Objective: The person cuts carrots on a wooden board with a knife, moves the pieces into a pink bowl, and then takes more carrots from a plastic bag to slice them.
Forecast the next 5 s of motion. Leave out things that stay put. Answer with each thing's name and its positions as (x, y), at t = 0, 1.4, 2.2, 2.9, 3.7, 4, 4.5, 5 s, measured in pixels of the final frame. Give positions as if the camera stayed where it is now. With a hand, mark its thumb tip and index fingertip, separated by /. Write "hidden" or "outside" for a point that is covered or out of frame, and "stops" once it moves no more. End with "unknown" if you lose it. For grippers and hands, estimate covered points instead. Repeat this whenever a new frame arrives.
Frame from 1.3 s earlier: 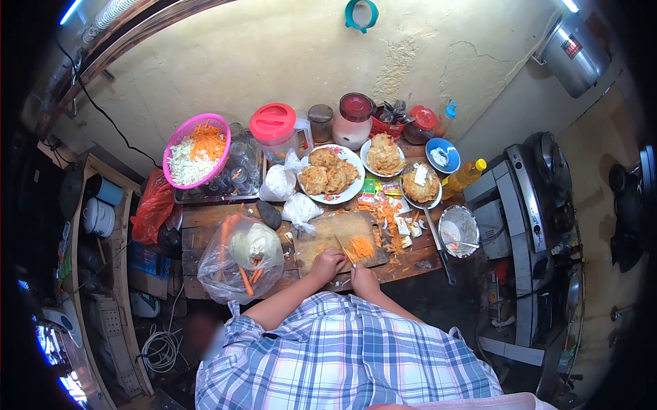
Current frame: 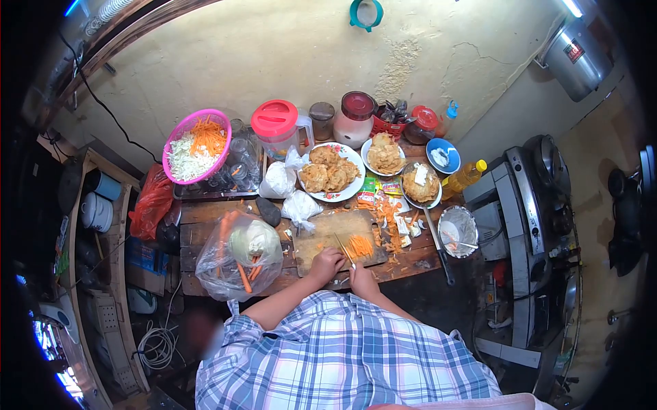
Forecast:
kitchen knife: (346, 253) (358, 255) (354, 258) (348, 256) (350, 256) (346, 253) (377, 249) (382, 249)
left hand: (344, 261)/(342, 258) (333, 263)/(332, 261) (345, 256)/(345, 253) (345, 256)/(343, 254) (345, 257)/(343, 256) (345, 257)/(342, 255) (356, 252)/(363, 238) (354, 259)/(370, 246)
right hand: (351, 269)/(356, 270) (362, 268)/(367, 269) (358, 272)/(364, 272) (354, 269)/(360, 271) (354, 270)/(359, 271) (352, 268)/(358, 268) (376, 267)/(376, 273) (380, 267)/(378, 273)

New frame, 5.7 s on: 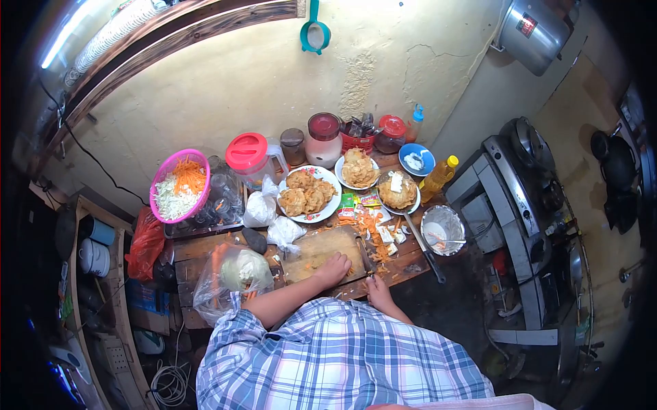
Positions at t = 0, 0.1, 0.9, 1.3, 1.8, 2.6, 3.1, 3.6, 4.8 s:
kitchen knife: (365, 259) (365, 259) (364, 258) (364, 254) (361, 255) (363, 258) (359, 265) (352, 264) (359, 262)
pile of julienned carrot: hidden hidden (193, 179) (180, 166) (182, 167) (188, 174) stops
left hand: (345, 269)/(345, 265) (344, 268)/(345, 263) (196, 172)/(199, 170) (187, 164)/(179, 169) (185, 161)/(180, 163) (175, 169)/(172, 156) (295, 238)/(299, 216) (328, 269)/(331, 267) (332, 270)/(331, 269)

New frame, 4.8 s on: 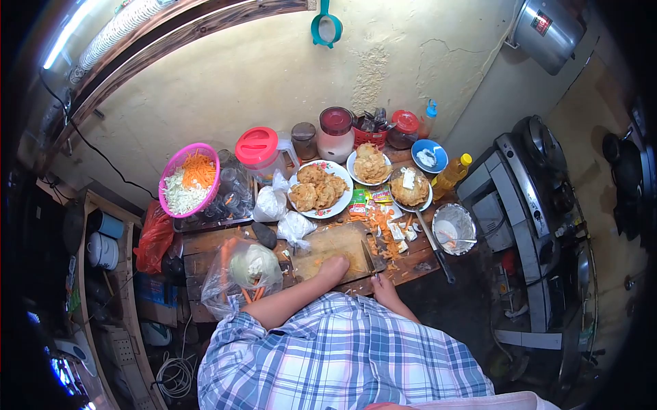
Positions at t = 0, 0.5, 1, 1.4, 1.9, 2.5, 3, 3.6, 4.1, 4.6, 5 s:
kitchen knife: (369, 259) (356, 252) (344, 252) (359, 235) (331, 217) (374, 244) (347, 255) (355, 256) (355, 256) (348, 256) (350, 257)
small bunch of carrot strips: (343, 263) (326, 256) (219, 193) hidden hidden hidden hidden hidden hidden hidden hidden
left hand: (342, 266)/(341, 266) (328, 255)/(326, 254) (212, 190)/(215, 187) (244, 191)/(239, 178) (265, 221)/(268, 226) (243, 242)/(250, 236) (248, 293)/(240, 287) (209, 265)/(204, 248) (229, 273)/(229, 264) (231, 243)/(231, 245) (234, 245)/(228, 244)
right hand: (371, 278)/(373, 283) (360, 268)/(367, 262) (358, 265)/(358, 262) (355, 259)/(360, 256) (325, 242)/(326, 240) (367, 269)/(370, 268) (349, 280)/(355, 278) stops

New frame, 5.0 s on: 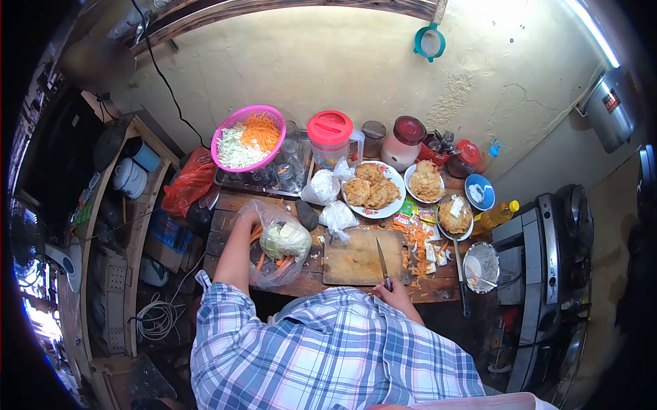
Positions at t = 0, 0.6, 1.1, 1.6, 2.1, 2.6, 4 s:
left hand: (274, 215)/(267, 212) (270, 221)/(269, 215) (260, 251)/(262, 242) (246, 242)/(255, 231) (267, 241)/(263, 235) (289, 272)/(290, 260) (282, 252)/(268, 227)

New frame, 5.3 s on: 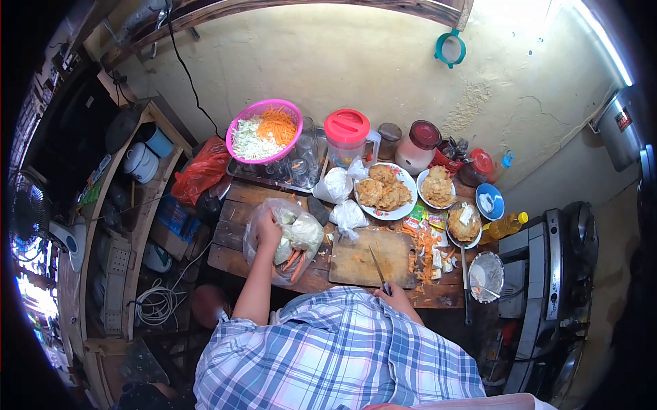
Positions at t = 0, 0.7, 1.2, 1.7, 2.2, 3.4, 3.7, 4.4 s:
kitchen knife: (379, 270) (380, 269) (381, 268) (382, 269) (380, 269) (411, 270) (385, 279) (380, 273)
carrot with a long thin tip: hidden hidden hidden hidden (255, 219) (373, 254) (370, 262) (370, 263)
left hand: (280, 225)/(276, 216) (277, 229)/(271, 218) (273, 213)/(266, 214) (283, 210)/(274, 204) (248, 219)/(249, 208) (376, 257)/(368, 253) (370, 268)/(369, 260) (372, 268)/(368, 263)
right hand: (378, 291)/(382, 291) (378, 291)/(383, 292) (376, 290)/(382, 291) (377, 291)/(382, 292) (378, 291)/(383, 291) (409, 285)/(405, 291) (389, 293)/(391, 295) (382, 287)/(387, 290)

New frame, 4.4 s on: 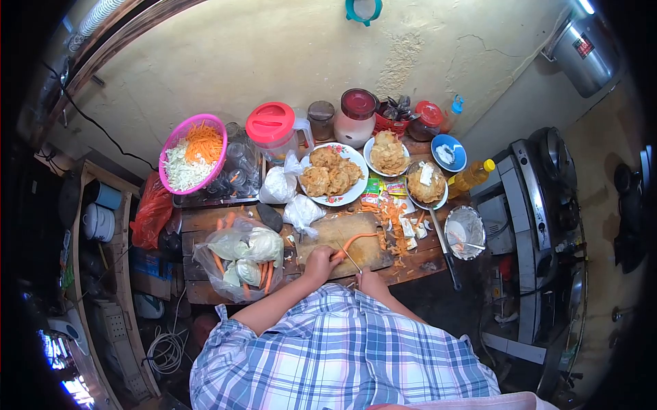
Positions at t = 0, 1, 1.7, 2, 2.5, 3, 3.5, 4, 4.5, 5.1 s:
kitchen knife: (352, 261) (356, 261) (355, 236) (377, 251) (383, 260) (381, 257) (390, 250) (389, 248) (375, 245) (390, 236)
carrot with a long thin tip: (338, 255) (328, 248) (330, 246) (362, 253) (371, 255) (372, 254) (366, 257) (338, 234) (342, 238) (344, 237)
left hand: (341, 260)/(335, 255) (331, 252)/(330, 239) (328, 252)/(326, 237) (362, 258)/(363, 249) (368, 260)/(369, 254) (368, 259)/(370, 253) (363, 263)/(365, 253) (340, 235)/(334, 225) (348, 259)/(347, 249) (347, 257)/(348, 252)
right hand: (358, 275)/(364, 275) (363, 280)/(369, 280) (352, 255)/(357, 256) (381, 269)/(383, 272) (385, 277)/(388, 282) (383, 272)/(387, 276) (395, 268)/(400, 270) (394, 266)/(395, 270) (378, 257)/(383, 261) (394, 250)/(396, 255)

